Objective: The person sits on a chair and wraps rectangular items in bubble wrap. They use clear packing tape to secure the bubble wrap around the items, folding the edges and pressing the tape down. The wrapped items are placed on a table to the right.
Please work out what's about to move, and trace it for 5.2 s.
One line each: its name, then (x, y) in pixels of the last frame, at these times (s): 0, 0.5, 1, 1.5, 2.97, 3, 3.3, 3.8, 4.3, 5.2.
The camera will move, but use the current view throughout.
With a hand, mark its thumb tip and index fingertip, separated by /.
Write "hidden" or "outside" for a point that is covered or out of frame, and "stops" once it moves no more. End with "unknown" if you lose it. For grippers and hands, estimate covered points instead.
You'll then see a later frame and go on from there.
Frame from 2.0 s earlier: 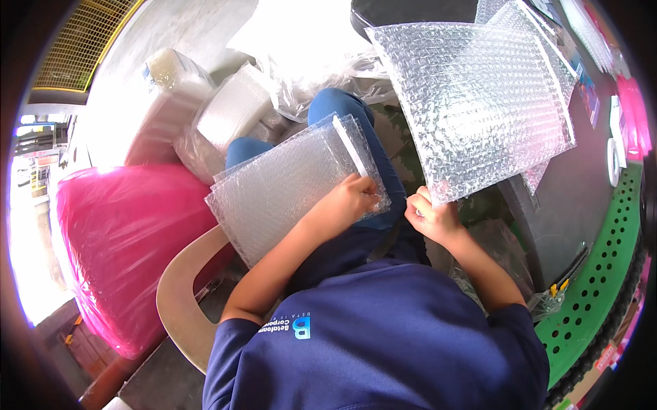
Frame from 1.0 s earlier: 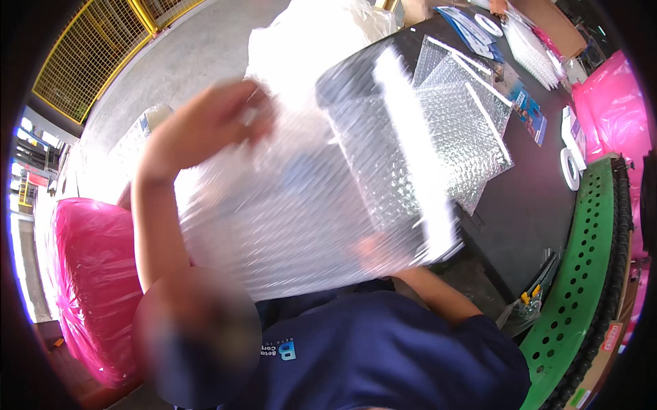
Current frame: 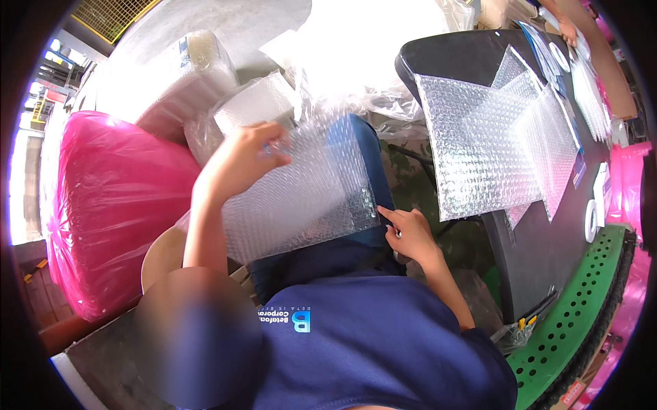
clear bubble wrap pouch: (287, 193) (302, 195) stops
white tape roll: (398, 231) (412, 237) (393, 249) stops
left hand: (287, 164)/(283, 140) (363, 218)/(354, 219) (360, 250)/(357, 246) (345, 156)/(349, 148) (353, 130)/(357, 120) (352, 130)/(357, 120) (353, 129)/(361, 113) (377, 201)/(354, 153) (380, 215)/(353, 154) (370, 228)/(355, 155)
right hand: (390, 229)/(380, 208) (398, 229)/(398, 221) (365, 255)/(378, 234) (391, 251)/(388, 218) (379, 249)/(383, 233) (378, 248)/(383, 233) (379, 245)/(384, 232) (378, 247)/(384, 235) stops

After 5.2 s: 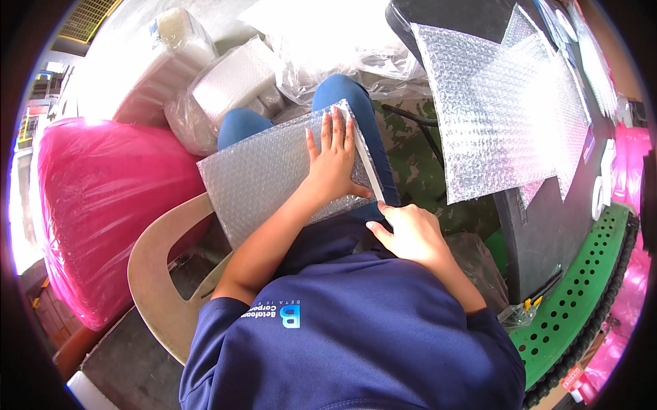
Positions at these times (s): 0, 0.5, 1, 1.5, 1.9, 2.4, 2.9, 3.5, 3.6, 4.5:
clear bubble wrap pouch: (287, 172) (287, 172) (285, 170) (284, 161) (279, 157) (280, 158) (289, 159) (524, 57) (495, 96) (495, 96)
white tape roll: (394, 220) (396, 219) (402, 204) (421, 191) (417, 187) (436, 198) (432, 192) (428, 184) (431, 191) (408, 201)
left hand: (365, 198)/(345, 119) (374, 180)/(353, 119) (371, 195)/(373, 189) (366, 190)/(369, 183) (364, 183)/(367, 176) (361, 200)/(365, 192) (304, 165)/(289, 115) unknown
right hand: (372, 227)/(384, 208) (382, 221)/(385, 203) (399, 200)/(394, 189) (378, 191)/(382, 189) (373, 191)/(375, 187) (396, 204)/(402, 205) (387, 200)/(380, 184) (385, 199)/(368, 182) (390, 201)/(371, 183) (395, 187)/(407, 167)

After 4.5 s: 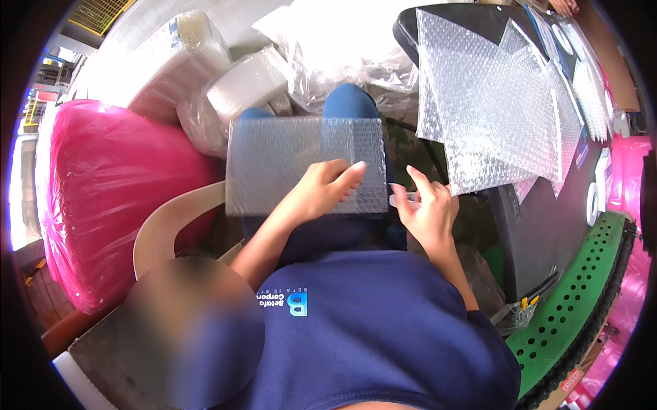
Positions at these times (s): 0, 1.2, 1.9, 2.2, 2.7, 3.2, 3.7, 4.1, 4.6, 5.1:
white tape roll: (409, 199) (410, 192) (400, 207) (403, 209) (402, 227) (399, 228) (397, 226) (397, 224) hidden hidden
left hand: (363, 170)/(356, 182) (393, 179)/(384, 196) (385, 179)/(379, 180) (367, 156)/(369, 155) (357, 110)/(358, 110) (363, 112)/(357, 108) (363, 113)/(357, 110) (359, 111)/(356, 112) (352, 112)/(359, 89) (387, 199)/(371, 135)
right hand: (397, 186)/(408, 168) (393, 185)/(403, 167) (380, 205)/(408, 163) (386, 220)/(404, 180) (389, 228)/(390, 206) stops

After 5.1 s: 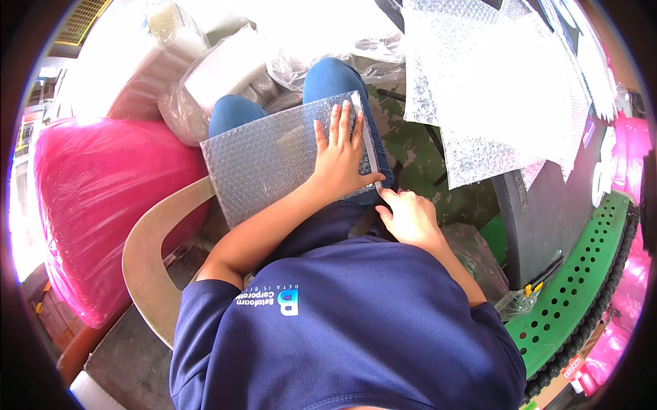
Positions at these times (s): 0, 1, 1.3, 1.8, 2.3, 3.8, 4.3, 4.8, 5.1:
clear bubble wrap pouch: (287, 159) (274, 151) (273, 151) (208, 127) (497, 58) (530, 85) stops
white tape roll: hidden (406, 147) (406, 143) (404, 157) (401, 172) (277, 115) (272, 141) (273, 169) (271, 169)
large clear plastic bag: (331, 26) (331, 26) (331, 26) (331, 26) (331, 26) (331, 26) (331, 26) outside outside
left hand: (380, 180)/(359, 113) (362, 161)/(362, 159) (364, 161)/(365, 157) (244, 140)/(261, 100) (548, 137)/(570, 104) (276, 126)/(273, 118) (266, 135)/(264, 128) (266, 151)/(256, 140) (264, 155)/(253, 144)
right hand: (382, 208)/(382, 189) (373, 168)/(376, 166) (375, 172)/(379, 172) (389, 169)/(393, 173) (351, 171)/(357, 174) (217, 127)/(220, 80) (205, 190)/(180, 146) outside outside

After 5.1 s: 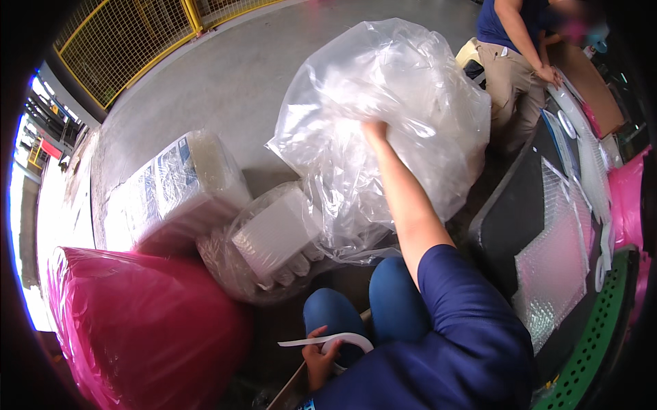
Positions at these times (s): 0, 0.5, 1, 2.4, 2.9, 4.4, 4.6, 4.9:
white tape roll: (347, 351) (343, 354) (343, 355) (343, 353) (344, 354) (318, 382) outside outside
large clear plastic bag: (382, 133) hidden hidden hidden hidden (355, 171) (348, 154) (360, 197)
stack of bubble wrap pouches: hidden hidden hidden hidden hidden (412, 222) (433, 297) (409, 343)
left hand: (340, 340)/(324, 328) (337, 347)/(324, 337) (339, 351)/(325, 341) (338, 348)/(325, 339) (338, 348)/(325, 338) (288, 370)/(282, 360) outside/(269, 396) outside/(294, 397)

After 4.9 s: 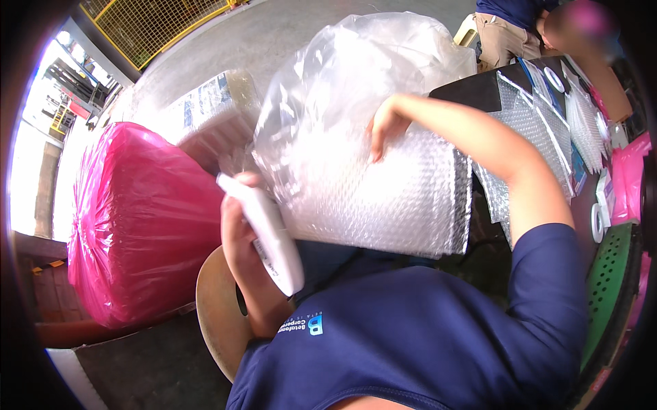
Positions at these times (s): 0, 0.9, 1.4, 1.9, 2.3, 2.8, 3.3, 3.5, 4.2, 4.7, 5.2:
white tape roll: (272, 241) (327, 234) (311, 253) (327, 239) (399, 203) (400, 197) (422, 221) (431, 234) (436, 260) stops
large clear plastic bag: (349, 92) (369, 92) (372, 92) (381, 112) stops
stack of bubble wrap pouches: (375, 190) (366, 218) (354, 217) (360, 206) (360, 206) (336, 229) (341, 233) stops
left hand: (248, 201)/(259, 179) (339, 214)/(342, 200) (323, 233)/(327, 219) (336, 216)/(336, 178) (372, 193)/(353, 156) (340, 207)/(324, 184) (382, 173)/(382, 169) (388, 168)/(388, 167) (380, 171)/(369, 141) stops
right hand: (372, 163)/(367, 159) (337, 170)/(325, 155) (388, 127)/(407, 100) (427, 111)/(418, 116) (411, 202)/(407, 199) (390, 209)/(400, 189) (421, 238)/(427, 216) (424, 244)/(430, 221) (428, 267)/(423, 247) (432, 265)/(427, 246) (432, 263)/(428, 247)

